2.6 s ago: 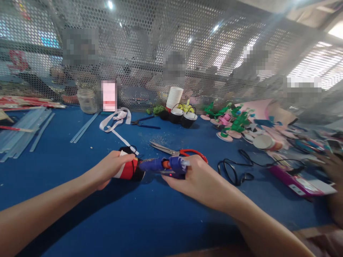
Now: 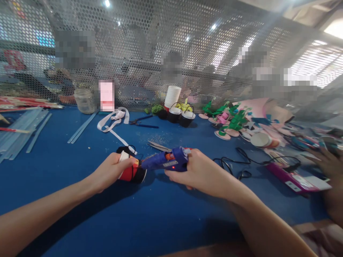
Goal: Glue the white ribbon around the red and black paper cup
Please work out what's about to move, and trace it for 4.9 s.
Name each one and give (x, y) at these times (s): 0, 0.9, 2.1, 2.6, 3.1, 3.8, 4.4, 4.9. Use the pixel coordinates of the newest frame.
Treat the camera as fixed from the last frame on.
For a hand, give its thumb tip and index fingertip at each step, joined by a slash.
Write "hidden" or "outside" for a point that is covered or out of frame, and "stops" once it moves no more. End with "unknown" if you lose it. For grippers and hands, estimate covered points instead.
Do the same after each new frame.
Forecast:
blue hot glue gun: (168, 159) (168, 164) (168, 156) (165, 153) (176, 129) (174, 137) stops
left hand: (138, 160)/(134, 171) (138, 159)/(138, 168) (136, 159)/(134, 170) (137, 159)/(129, 172) (139, 161)/(130, 175) (140, 167)/(124, 179) (139, 162)/(131, 173) (138, 158)/(140, 163)
right hand: (170, 171)/(175, 176) (170, 175)/(179, 178) (169, 168)/(177, 173) (166, 165)/(170, 171) (174, 137)/(174, 137) (135, 154)/(141, 160) (141, 147)/(142, 148) (148, 141)/(143, 138)

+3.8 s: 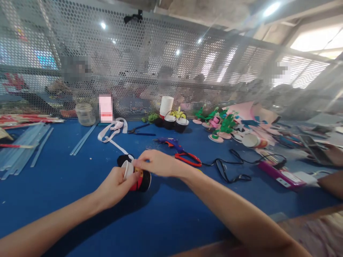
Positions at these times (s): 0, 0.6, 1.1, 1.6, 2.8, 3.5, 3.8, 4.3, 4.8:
red and white paper cup wrapped in black yarn: (137, 178) (137, 174) (135, 175) (134, 177) (140, 178) (129, 166) (129, 166) (129, 167) (134, 167)
left hand: (141, 173)/(128, 185) (140, 168)/(133, 179) (139, 164)/(141, 169) (138, 165)/(134, 173) (142, 172)/(140, 183) (129, 155)/(131, 159) (130, 156)/(133, 160) (131, 156)/(133, 162) (136, 168)/(143, 166)
right hand: (136, 161)/(142, 167) (142, 154)/(142, 155) (147, 149)/(143, 146) (148, 149)/(142, 147) (144, 160)/(137, 159) (140, 165)/(140, 165) (139, 167)/(141, 167) (139, 168)/(142, 168) (143, 151)/(144, 162)

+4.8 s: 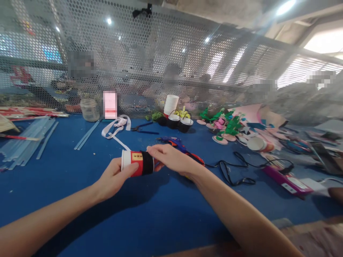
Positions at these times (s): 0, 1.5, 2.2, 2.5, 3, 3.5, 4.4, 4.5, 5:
red and white paper cup wrapped in black yarn: (138, 163) (140, 172) (143, 189) (143, 189) (140, 186) (139, 195) (135, 179) (136, 184) (135, 191)
small ball of black yarn: (136, 156) (136, 156) (130, 161) (132, 146) (124, 131) (99, 138) (100, 122) (100, 122) (97, 122)
left hand: (140, 164)/(146, 163) (146, 173)/(136, 180) (150, 180)/(140, 190) (150, 181)/(139, 192) (149, 174)/(144, 185) (149, 185)/(146, 192) (143, 164)/(138, 175) (144, 170)/(140, 179) (144, 182)/(139, 190)
right hand: (147, 147)/(148, 159) (143, 150)/(134, 163) (130, 164)/(129, 152) (127, 145)/(129, 147) (136, 135)/(134, 137) (98, 148)/(98, 136) (130, 125)/(128, 130) (121, 129)/(121, 132) (98, 123)/(100, 122)

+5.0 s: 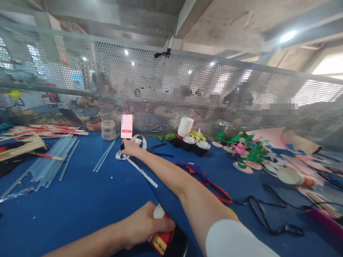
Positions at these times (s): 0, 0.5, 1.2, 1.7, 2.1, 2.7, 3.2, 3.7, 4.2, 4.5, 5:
red and white paper cup wrapped in black yarn: (167, 236) (166, 226) (177, 247) (174, 241) (171, 232) (164, 204) (167, 206) (161, 202) (159, 200) stops
blue hot glue gun: (192, 168) (192, 168) (192, 168) (192, 168) (192, 168) (192, 168) (196, 167) (204, 161) (198, 199) (195, 202) (194, 209)
small ball of black yarn: (123, 146) (152, 139) (179, 153) (186, 149) (173, 145) (155, 139) stops
left hand: (178, 225)/(171, 234) (175, 209)/(168, 224) (187, 230)/(180, 240) (184, 224)/(171, 228) (181, 218)/(171, 224) (170, 193)/(165, 204) (171, 199)/(162, 211) (167, 194)/(160, 205) (163, 189)/(163, 197) stops
right hand: (120, 144)/(121, 142) (152, 130)/(151, 130) (154, 104)/(153, 109) (173, 137)/(172, 137) (167, 139)/(166, 137) (177, 186)/(173, 188) (201, 174)/(202, 174) (201, 173)/(200, 175) (197, 211)/(197, 213) (194, 210)/(194, 213) (195, 216)/(197, 220)

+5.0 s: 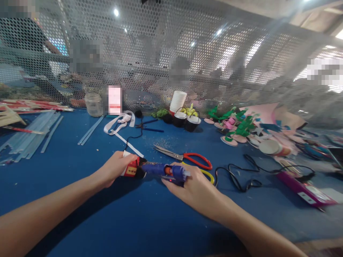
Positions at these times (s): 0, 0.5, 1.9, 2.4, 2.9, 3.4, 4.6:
red and white paper cup wrapped in black yarn: (134, 166) (134, 166) (136, 166) (137, 167) (140, 168) stops
blue hot glue gun: (167, 171) (166, 176) (170, 175) (172, 166) (175, 162) (178, 162) (180, 161)
left hand: (141, 157)/(141, 164) (141, 156)/(139, 165) (142, 158)/(140, 167) (142, 160)/(140, 168) (143, 162)/(134, 172) (145, 165)/(133, 174) (146, 169)/(133, 177)
right hand: (167, 177)/(168, 180) (167, 181)/(168, 185) (170, 181)/(172, 185) (172, 175)/(176, 181) (172, 172)/(179, 177) (174, 173)/(187, 182) (176, 172)/(184, 180)

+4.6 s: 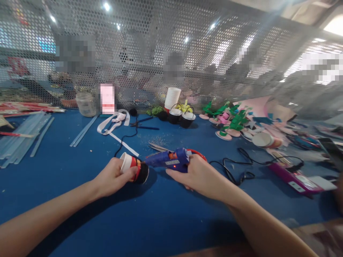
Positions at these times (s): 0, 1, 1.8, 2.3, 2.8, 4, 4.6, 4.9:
red and white paper cup wrapped in black yarn: (135, 169) (133, 167) (134, 169) (135, 169) (135, 169) (135, 171) (136, 171) (139, 174)
blue hot glue gun: (171, 159) (168, 171) (170, 162) (169, 157) (168, 149) (177, 142) stops
left hand: (139, 169)/(125, 178) (137, 162)/(132, 173) (138, 163)/(130, 174) (137, 167)/(125, 176) (138, 168)/(126, 178) (140, 177)/(131, 187) (138, 162)/(137, 166) (141, 168)/(138, 177)
right hand: (169, 170)/(177, 178) (170, 179)/(177, 185) (167, 172)/(178, 177) (167, 167)/(175, 175) (166, 161)/(174, 168) (135, 159)/(137, 163) (147, 144)/(144, 140) (146, 145)/(144, 142)

